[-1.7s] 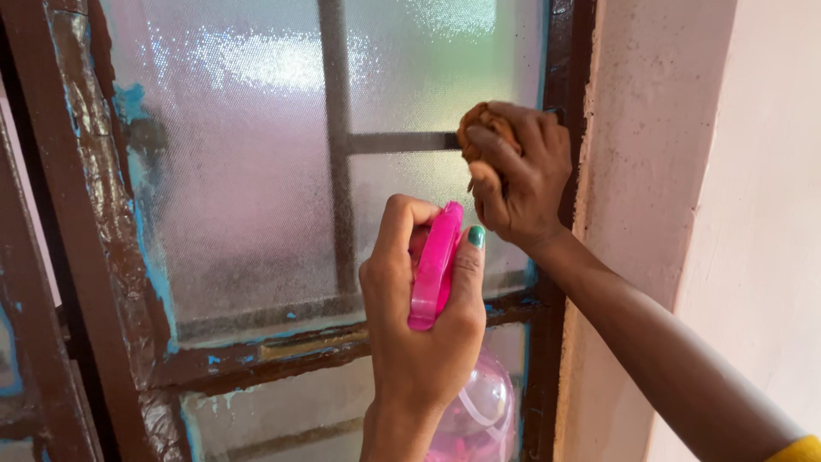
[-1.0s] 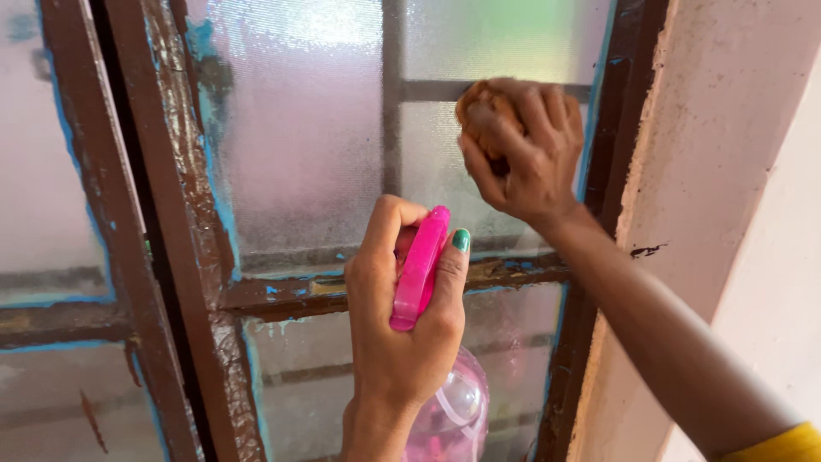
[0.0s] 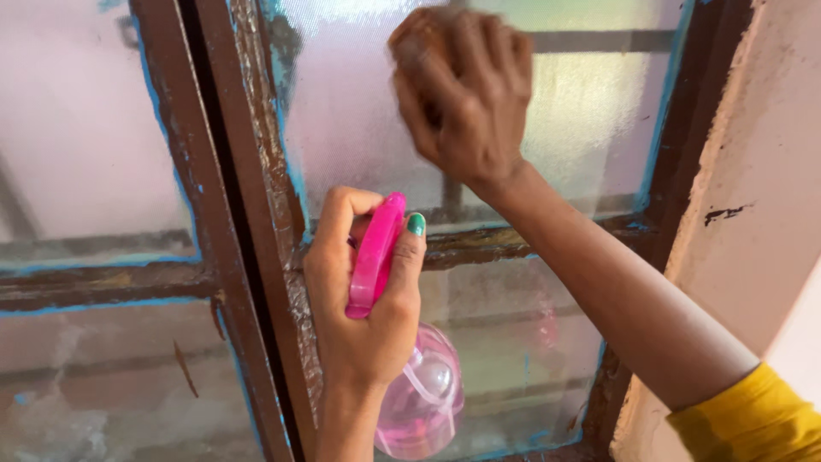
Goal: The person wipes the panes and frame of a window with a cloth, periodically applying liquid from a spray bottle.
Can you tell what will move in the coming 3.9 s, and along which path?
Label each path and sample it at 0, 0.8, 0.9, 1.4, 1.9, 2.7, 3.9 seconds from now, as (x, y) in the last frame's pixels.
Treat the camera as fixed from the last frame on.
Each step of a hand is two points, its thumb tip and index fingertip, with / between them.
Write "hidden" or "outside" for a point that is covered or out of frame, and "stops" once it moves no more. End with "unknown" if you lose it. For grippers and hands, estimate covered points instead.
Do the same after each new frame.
pink spray bottle: (402, 334) (300, 347) (299, 348) (310, 342) (357, 343) (461, 345) (558, 313)
orange-brown cloth: (426, 54) (287, 95) (281, 102) (327, 160) (381, 169) (483, 178) (612, 146)
left hand: (414, 224)/(397, 223) (306, 247)/(284, 238) (304, 249)/(282, 239) (320, 246)/(299, 237) (367, 251)/(349, 241) (477, 253)/(459, 251) (583, 225)/(566, 225)
right hand: (415, 65)/(417, 33) (278, 150)/(265, 123) (277, 141)/(261, 108) (320, 187)/(314, 162) (372, 190)/(367, 167) (467, 204)/(473, 184) (571, 173)/(586, 147)

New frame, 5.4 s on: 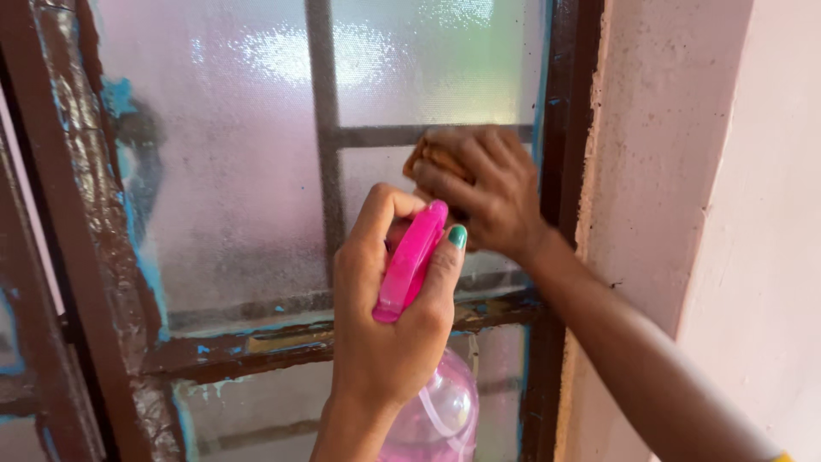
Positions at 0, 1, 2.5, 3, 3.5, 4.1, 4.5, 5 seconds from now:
pink spray bottle: (423, 349) (326, 343) (451, 206) (448, 209) (407, 183) (426, 183) (432, 193) (409, 220)
orange-brown cloth: (439, 162) (390, 123) outside outside outside outside outside outside
left hand: (456, 233)/(436, 236) (352, 200)/(334, 209) (480, 33)/(446, 56) (478, 45)/(444, 66) (423, 20)/(391, 40) (443, 38)/(403, 48) (458, 42)/(417, 50) (435, 72)/(399, 81)
right hand: (411, 193)/(421, 165) (367, 168)/(365, 146) (424, 65)/(437, 27) (441, 4)/outside (417, 35)/(411, 9) outside (422, 8)/outside outside

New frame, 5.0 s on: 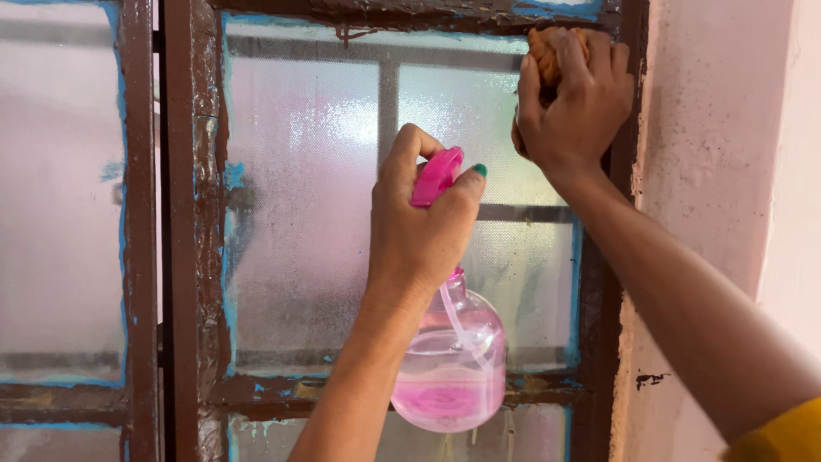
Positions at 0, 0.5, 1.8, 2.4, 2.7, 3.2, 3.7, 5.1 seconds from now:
pink spray bottle: (446, 293) (423, 299) (195, 323) (89, 338) (66, 349) (80, 383) (117, 388) (298, 398)
orange-brown cloth: (554, 62) (478, 70) (297, 54) (211, 77) (202, 34) (219, 82) (244, 125) (383, 140)
left hand: (475, 173)/(445, 180) (447, 183)/(423, 187) (206, 186)/(168, 187) (118, 187)/(76, 192) (102, 208)/(60, 207) (121, 241)/(82, 239) (152, 243)/(115, 241) (334, 263)/(318, 270)
right hand: (530, 76)/(540, 45) (450, 100)/(447, 84) (282, 74)/(281, 47) (215, 81)/(204, 63) (195, 63)/(183, 40) (221, 125)/(209, 105) (231, 157)/(222, 130) (368, 157)/(367, 131)

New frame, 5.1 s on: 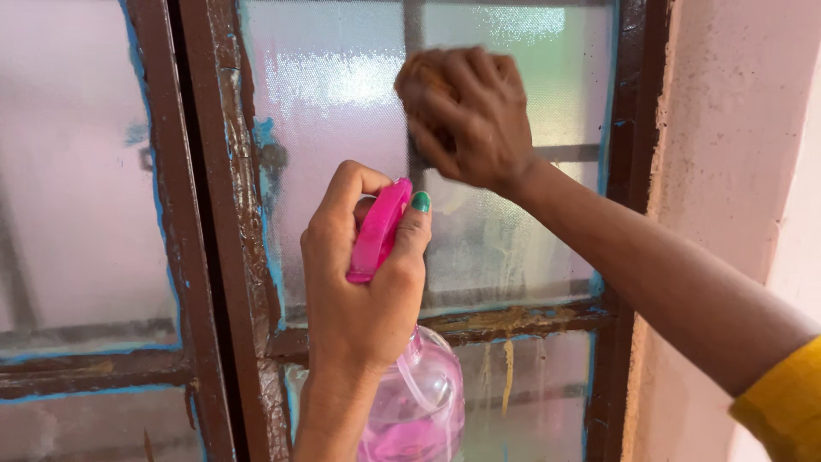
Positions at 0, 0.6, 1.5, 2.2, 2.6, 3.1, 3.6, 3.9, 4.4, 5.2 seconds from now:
pink spray bottle: (400, 334) (466, 338) (523, 340) (561, 367) (523, 402) (469, 418) (434, 416) (392, 427) outside outside
orange-brown cloth: (427, 87) (454, 157) (524, 135) (556, 159) (524, 186) (464, 211) (407, 218) (375, 201) (318, 231) (308, 249)
left hand: (416, 209)/(403, 216) (485, 212)/(467, 217) (538, 225)/(518, 231) (576, 247)/(556, 251) (526, 290)/(511, 291) (468, 307)/(452, 306) (430, 307)/(413, 309) (387, 315)/(371, 313) (300, 350)/(281, 346) (271, 391)/(253, 382)
right hand: (412, 106)/(410, 78) (459, 198)/(450, 177) (510, 175)/(507, 157) (534, 184)/(541, 154) (510, 189)/(520, 178) (452, 209)/(461, 204) (387, 252)/(389, 233) (365, 195)/(369, 184) (286, 257)/(288, 241) (279, 282)/(273, 262)

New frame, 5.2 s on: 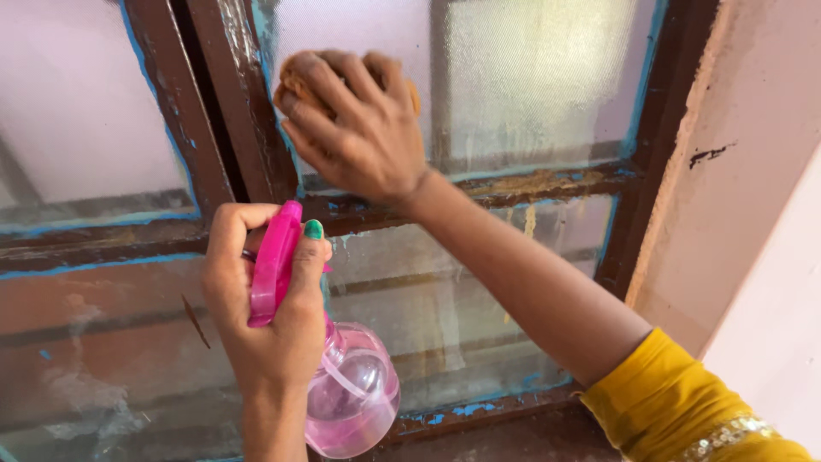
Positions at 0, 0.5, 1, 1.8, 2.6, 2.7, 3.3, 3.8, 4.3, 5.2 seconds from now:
pink spray bottle: (326, 334) (334, 341) (402, 321) (527, 298) (600, 286) (592, 280) (597, 246) (598, 172) (603, 130) (601, 87)
orange-brown cloth: (327, 92) (330, 156) (421, 112) (543, 90) (622, 80) (612, 87) (564, 63) (540, 17) outside outside
left hand: (313, 234)/(292, 225) (333, 248)/(312, 240) (401, 232)/(385, 225) (532, 209)/(519, 202) (620, 196)/(607, 192) (613, 192)/(597, 188) (614, 158)/(599, 156) (625, 50)/(610, 47) outside outside
right hand: (298, 132)/(290, 107) (319, 204)/(308, 181) (404, 168)/(402, 148) (512, 116)/(521, 89) (601, 83)/(616, 64) (590, 103)/(604, 82) (543, 89)/(546, 62) (529, 72)/(529, 16) (561, 1)/outside outside

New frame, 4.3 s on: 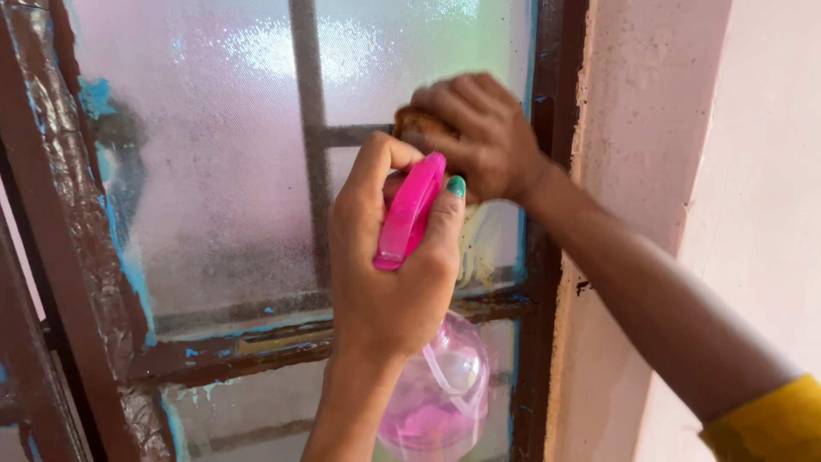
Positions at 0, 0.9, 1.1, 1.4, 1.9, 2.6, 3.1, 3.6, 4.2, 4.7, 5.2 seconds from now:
pink spray bottle: (426, 314) (420, 271) (423, 251) (422, 241) (418, 226) (432, 185) (428, 191) (399, 201) (380, 215) (319, 235) (223, 242)
orange-brown cloth: (426, 131) (427, 98) (436, 63) (433, 52) (426, 40) (439, 30) (442, 1) outside outside outside outside
left hand: (452, 185)/(431, 187) (429, 139)/(412, 143) (427, 109)/(409, 119) (429, 100)/(402, 116) (426, 83)/(402, 96) (440, 41)/(416, 50) (438, 55)/(416, 66) (398, 72)/(378, 80) (384, 78)/(366, 84) (315, 85)/(292, 95) (207, 82)/(172, 96)
right hand: (412, 165)/(419, 124) (409, 130)/(411, 97) (404, 108)/(424, 59) (406, 108)/(414, 60) (392, 100)/(408, 46) (427, 83)/(426, 43) (428, 40)/(428, 10) outside outside (327, 37)/(323, 9) (236, 19)/outside

